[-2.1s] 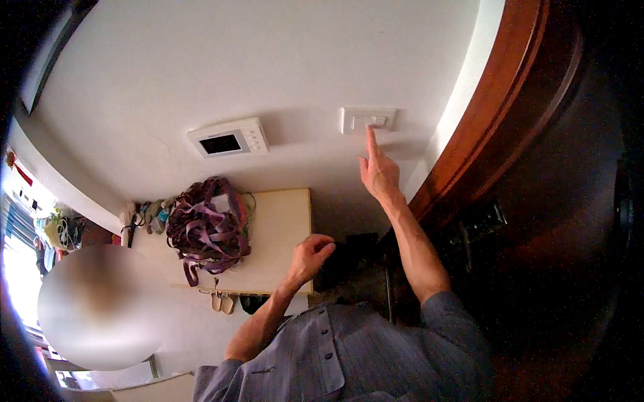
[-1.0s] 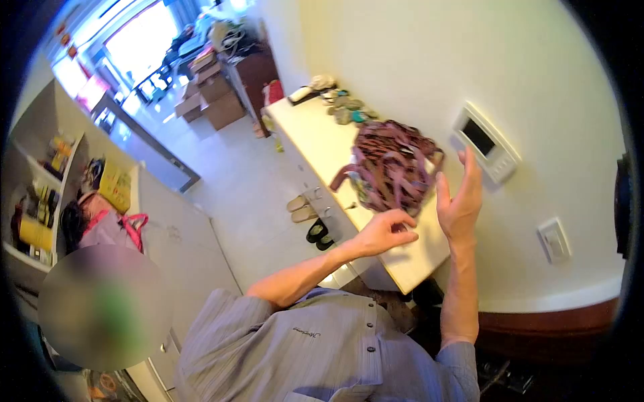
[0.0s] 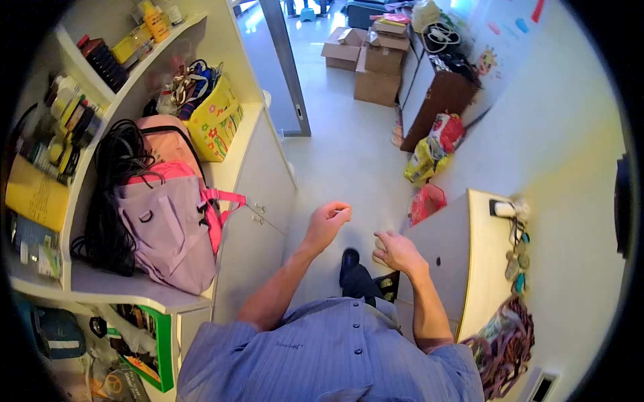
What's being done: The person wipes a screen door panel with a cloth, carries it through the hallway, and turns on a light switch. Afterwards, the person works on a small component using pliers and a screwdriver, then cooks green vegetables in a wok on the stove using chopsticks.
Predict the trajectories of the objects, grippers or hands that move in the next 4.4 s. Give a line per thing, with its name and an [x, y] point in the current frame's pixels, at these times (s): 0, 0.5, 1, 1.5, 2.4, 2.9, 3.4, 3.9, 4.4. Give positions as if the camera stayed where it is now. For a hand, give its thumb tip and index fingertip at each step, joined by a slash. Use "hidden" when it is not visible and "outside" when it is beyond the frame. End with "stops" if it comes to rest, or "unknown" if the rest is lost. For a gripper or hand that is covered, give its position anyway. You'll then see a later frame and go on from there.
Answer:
left hand: [348, 210]/[350, 209] [340, 101]/[340, 104] [315, 54]/[312, 55] [262, 17]/[253, 12] [286, 11]/[279, 13] [247, 21]/[242, 23] [225, 47]/[222, 51] [200, 57]/[198, 61] [171, 75]/[169, 79]
right hand: [377, 252]/[379, 234] [376, 134]/[374, 123] [361, 83]/[358, 78] [323, 56]/[318, 56] [288, 35]/[282, 39] [271, 37]/[268, 39] [233, 52]/[230, 57] [202, 66]/[200, 70] [176, 84]/[174, 89]

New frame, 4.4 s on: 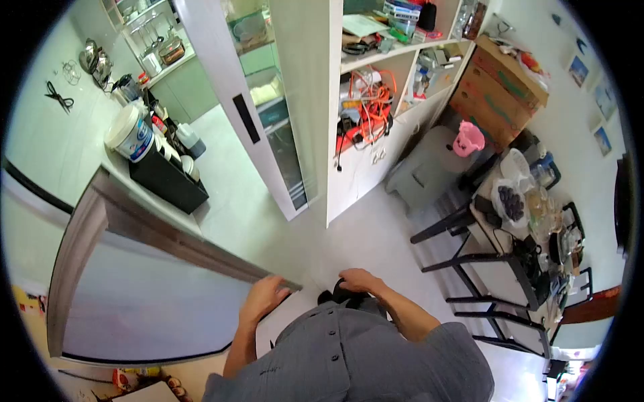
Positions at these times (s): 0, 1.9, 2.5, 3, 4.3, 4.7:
metal-framed screen door panel: [151, 286] [134, 304] [137, 309] [188, 355] hidden hidden
left hand: [288, 292]/[283, 282] [224, 261]/[201, 283] [216, 266]/[194, 289] [270, 288]/[266, 296] [191, 127]/[192, 131] [211, 83]/[212, 87]
right hand: [341, 286]/[340, 276] [139, 242]/[136, 245] [132, 243]/[110, 245] [202, 227]/[201, 227] [226, 108]/[232, 110] [252, 93]/[255, 97]

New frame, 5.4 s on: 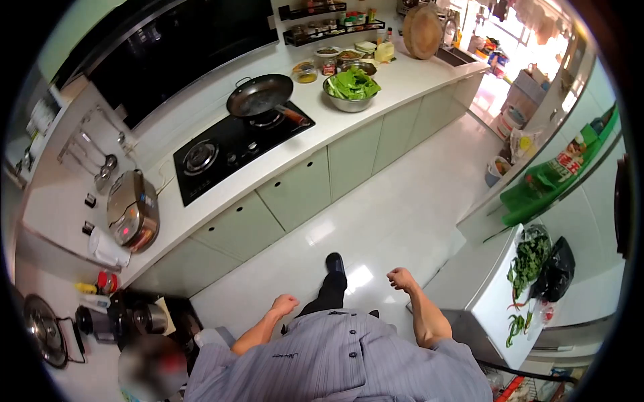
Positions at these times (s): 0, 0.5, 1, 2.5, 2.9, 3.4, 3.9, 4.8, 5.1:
large steel bowl: [350, 94] [350, 94] [350, 92] [277, 60] [273, 61] [264, 55] [270, 43] [345, 89] [351, 87]
green leafy vegetables: [352, 84] [352, 84] [352, 87] [267, 72] [262, 94] [260, 100] stops
left hand: [299, 302]/[297, 302] [353, 166]/[349, 164] [346, 100]/[346, 108] [296, 73]/[296, 72] [296, 71]/[297, 70] [292, 68]/[292, 65] [296, 62]/[294, 60] [338, 102]/[335, 107] [379, 114]/[381, 118]
right hand: [387, 274]/[388, 276] [388, 157]/[387, 161] [375, 85]/[376, 87] [261, 44]/[259, 42] [260, 44]/[256, 41] [256, 40]/[246, 36] [277, 27]/[267, 19] [367, 92]/[370, 92] [396, 116]/[395, 118]

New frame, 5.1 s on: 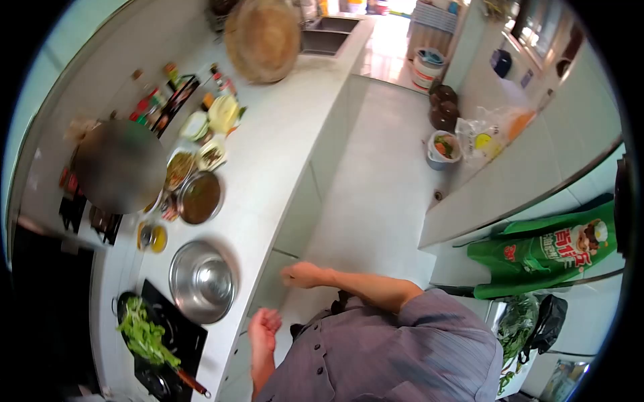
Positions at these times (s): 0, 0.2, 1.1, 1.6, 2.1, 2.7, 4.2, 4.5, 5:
left hand: [261, 309]/[266, 307] [315, 257]/[316, 256] [406, 90]/[407, 89] [406, 58]/[404, 58] [398, 28]/[398, 29] [402, 15]/[401, 16] outside outside [427, 0]/[428, 2]
right hand: [284, 281]/[284, 274] [332, 251]/[329, 243] [430, 177]/[430, 181] [427, 79]/[426, 82] [427, 70]/[428, 72] [421, 32]/[421, 35] outside/[429, 0] [420, 0]/[422, 1] [417, 7]/[419, 9]

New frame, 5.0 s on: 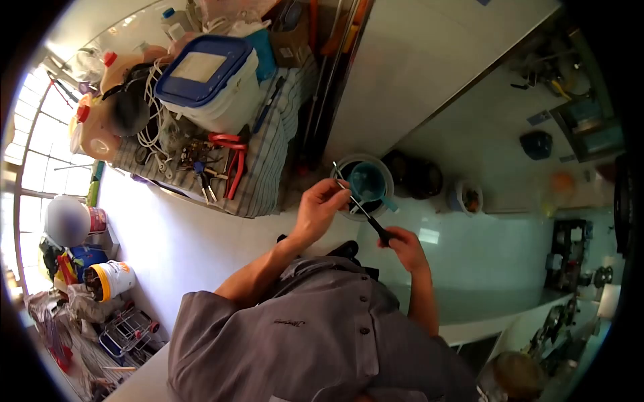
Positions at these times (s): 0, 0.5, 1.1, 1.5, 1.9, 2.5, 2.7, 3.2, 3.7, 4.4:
black-handled screwdriver: [370, 220] [421, 222] [362, 199] [324, 194] [319, 205] [332, 202] [323, 208] [342, 213] [415, 263] [484, 325]
left hand: [346, 192]/[349, 188] [421, 189]/[422, 199] [322, 170]/[328, 173] [261, 168]/[270, 174] [256, 171]/[265, 191] [174, 173]/[176, 165] [176, 173]/[181, 166] [166, 171]/[167, 164] [379, 216]/[386, 214] [495, 279]/[498, 277]
right hand: [391, 243]/[383, 233] [420, 242]/[414, 237] [382, 213]/[372, 200] [356, 217]/[332, 186] [280, 205]/[274, 189] [293, 177]/[286, 176] [286, 184]/[281, 181] [302, 186]/[299, 180] [397, 221]/[398, 209] [497, 300]/[491, 290]

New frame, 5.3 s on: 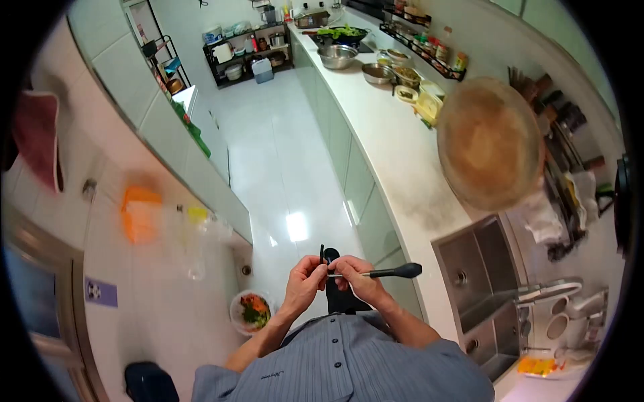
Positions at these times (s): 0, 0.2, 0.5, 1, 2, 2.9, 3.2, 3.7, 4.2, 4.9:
black-handled screwdriver: [380, 272] [347, 181] [309, 116] [284, 69] [258, 43] [287, 38] [305, 45] [331, 63] [384, 76] [394, 70]
small black component: [322, 253] [296, 180] [271, 130] [259, 75] [245, 47] [283, 37] [300, 43] [327, 61] [377, 74] [386, 70]
left hand: [324, 265]/[326, 264] [299, 190]/[301, 192] [275, 134]/[276, 134] [260, 78]/[262, 78] [244, 48]/[245, 49] [280, 37]/[280, 39] [296, 45]/[296, 46] [323, 60]/[322, 62] [370, 73]/[371, 76] [382, 72]/[383, 75]
right hand: [339, 263]/[330, 268] [306, 186]/[304, 187] [281, 126]/[277, 128] [284, 66]/[280, 68] [264, 37]/[262, 40] [283, 34]/[290, 35] [294, 52]/[300, 55] [322, 66]/[329, 69] [419, 51]/[426, 54] [517, 72]/[522, 78]

